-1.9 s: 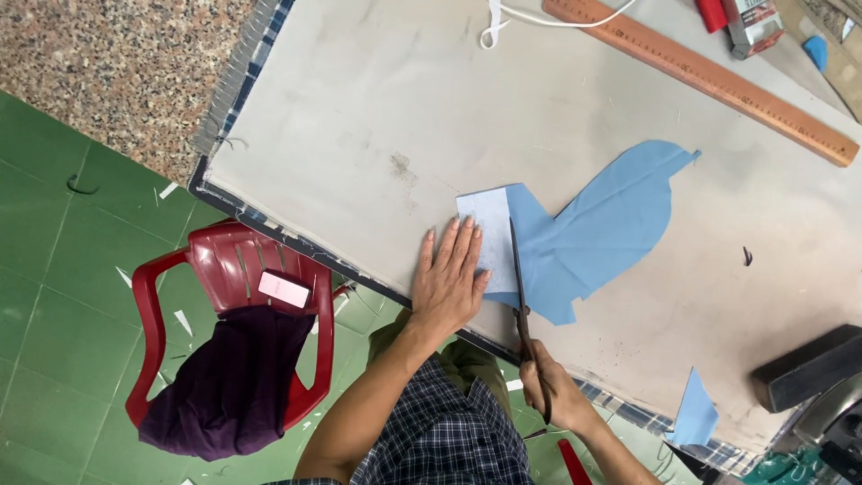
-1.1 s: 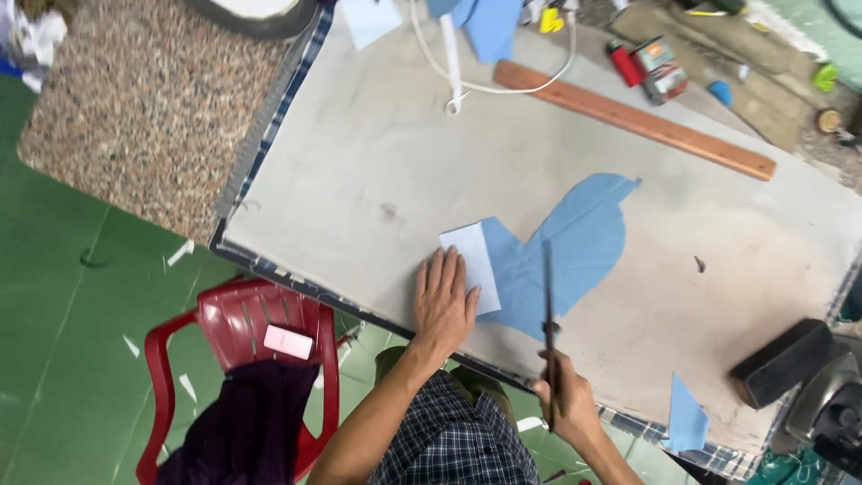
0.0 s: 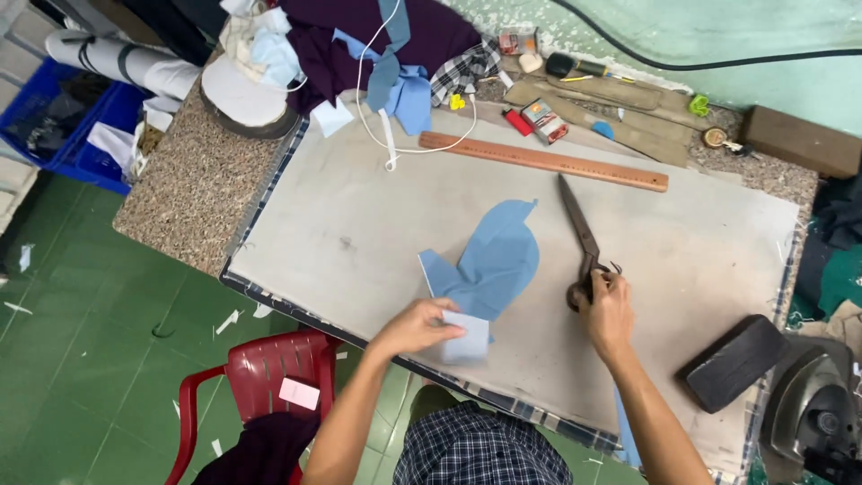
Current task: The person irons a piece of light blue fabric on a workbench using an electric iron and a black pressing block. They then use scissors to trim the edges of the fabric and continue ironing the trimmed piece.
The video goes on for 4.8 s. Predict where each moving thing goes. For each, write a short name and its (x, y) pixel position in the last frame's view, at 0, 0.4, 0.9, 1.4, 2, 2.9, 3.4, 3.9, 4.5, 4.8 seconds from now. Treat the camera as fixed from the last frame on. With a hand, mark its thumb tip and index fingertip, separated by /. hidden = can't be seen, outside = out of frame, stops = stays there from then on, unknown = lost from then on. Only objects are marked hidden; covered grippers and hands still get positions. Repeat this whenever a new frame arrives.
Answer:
large dark tailor scissors: (589, 251) (591, 250) (591, 250) (591, 250) (591, 280) (536, 362) (622, 303) (678, 231) (682, 237) (682, 237)
light blue fabric rectangle with white backing: (465, 335) (470, 308) (504, 250) (590, 419) (505, 302) (500, 300) (500, 301) (459, 298) (480, 282) (569, 355)
large curved blue fabric offcut: (490, 264) (500, 248) (395, 46) stops
triangular blue fabric scrap: (626, 434) (635, 419) (441, 392) (354, 380) stops
left hand: (466, 337)/(463, 334) (475, 278)/(467, 275) (496, 251)/(491, 261) (560, 419)/(560, 414) (495, 330)/(469, 305) (511, 336)/(497, 298) (489, 312)/(458, 287) (438, 305)/(428, 303) (485, 306)/(488, 287) (634, 409)/(626, 369)
right hand: (576, 298)/(595, 274) (626, 415)/(647, 417) unknown

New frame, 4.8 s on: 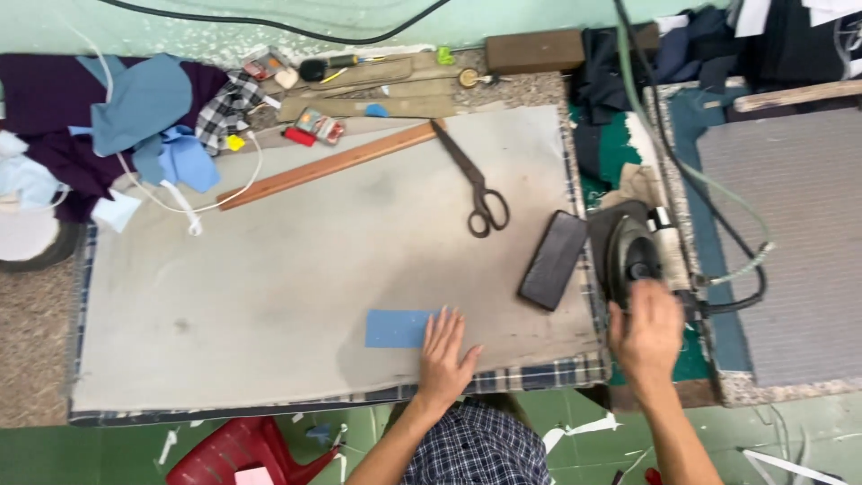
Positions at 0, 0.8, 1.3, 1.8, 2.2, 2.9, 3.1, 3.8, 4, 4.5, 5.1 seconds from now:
light blue fabric rectangle with white backing: (403, 329) (385, 356) stops
black pressing block: (552, 260) (411, 312) (265, 307) (238, 307) (262, 335) (565, 358) (563, 337) (515, 318) (511, 315) (491, 315) (483, 319)
electric steam iron: (641, 264) (647, 275) (440, 343) (388, 327) (370, 335) (431, 340) (435, 339) (399, 335) (391, 336) (374, 334) (360, 337)
left hand: (482, 344)/(465, 313) (410, 330)/(404, 310) (275, 333)/(253, 316) (250, 329)/(228, 318) (289, 351)/(250, 348) (582, 382)/(559, 345) (580, 352)/(587, 318) (535, 344)/(541, 313) (529, 339)/(537, 308) (506, 335)/(516, 309) (512, 346)/(498, 307)
right hand: (608, 309)/(632, 286) (651, 253)/(660, 250) (434, 354)/(435, 323) (380, 340)/(395, 313) (354, 337)/(369, 311) (393, 347)/(400, 319) (399, 351)/(416, 320) (370, 345)/(381, 318) (364, 344)/(375, 318) (348, 344)/(358, 316) (336, 344)/(341, 314)

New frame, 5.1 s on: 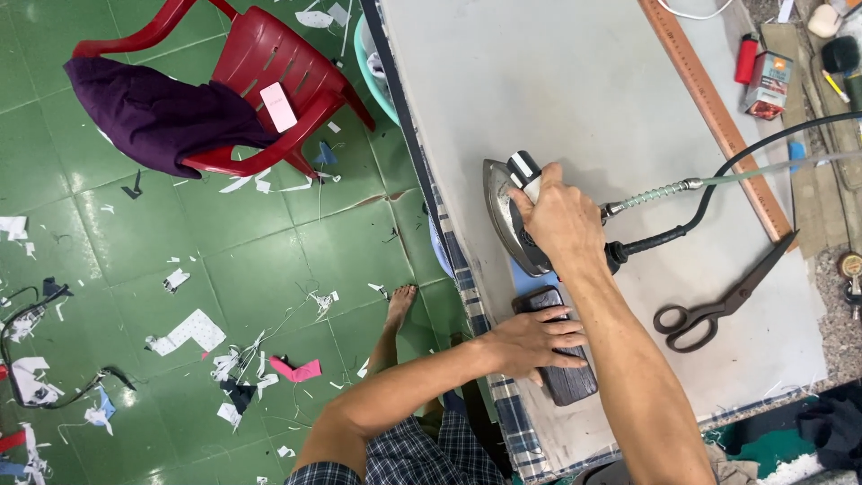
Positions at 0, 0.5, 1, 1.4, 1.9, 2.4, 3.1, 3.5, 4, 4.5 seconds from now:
electric steam iron: (521, 217) (516, 202) (514, 198) (513, 198) (520, 211) (527, 241) (525, 224) (523, 213) (522, 207) (522, 204)
right hand: (514, 193)/(546, 187) (510, 176)/(542, 171) (507, 169)/(545, 170) (504, 168)/(544, 170) (513, 176)/(542, 179) (518, 208)/(548, 210) (517, 186)/(548, 193) (516, 176)/(547, 180) (514, 169)/(547, 173) (513, 167)/(547, 170)

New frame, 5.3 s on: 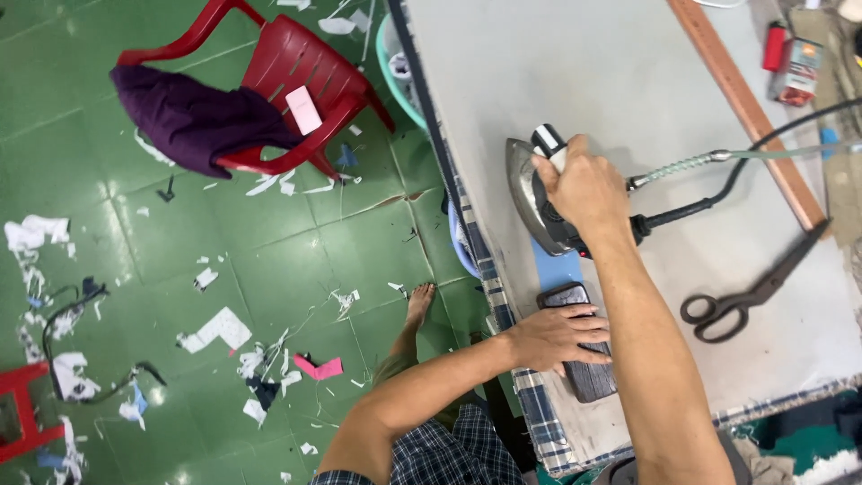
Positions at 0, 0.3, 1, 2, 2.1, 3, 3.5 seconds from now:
light blue fabric rectangle with white backing: (556, 269) (556, 269) (556, 269) (556, 269) (556, 269) (556, 269) (550, 233)
black pressing block: (578, 342) (539, 351) (496, 180) (534, 232) (542, 254) (608, 371) (608, 371)
electric steam iron: (545, 195) (553, 216) (564, 287) (573, 399) (582, 425) outside outside
left hand: (560, 377)/(608, 360) (533, 380)/(570, 357) (505, 217)/(534, 179) (527, 274)/(574, 261) (536, 298)/(583, 286) (598, 370)/(626, 327) (543, 251)/(547, 204)
right hand: (537, 161)/(572, 161) (546, 180)/(580, 184) (569, 267)/(590, 277) (583, 397)/(597, 405) (601, 428)/(613, 437) outside (683, 314)/(733, 306)

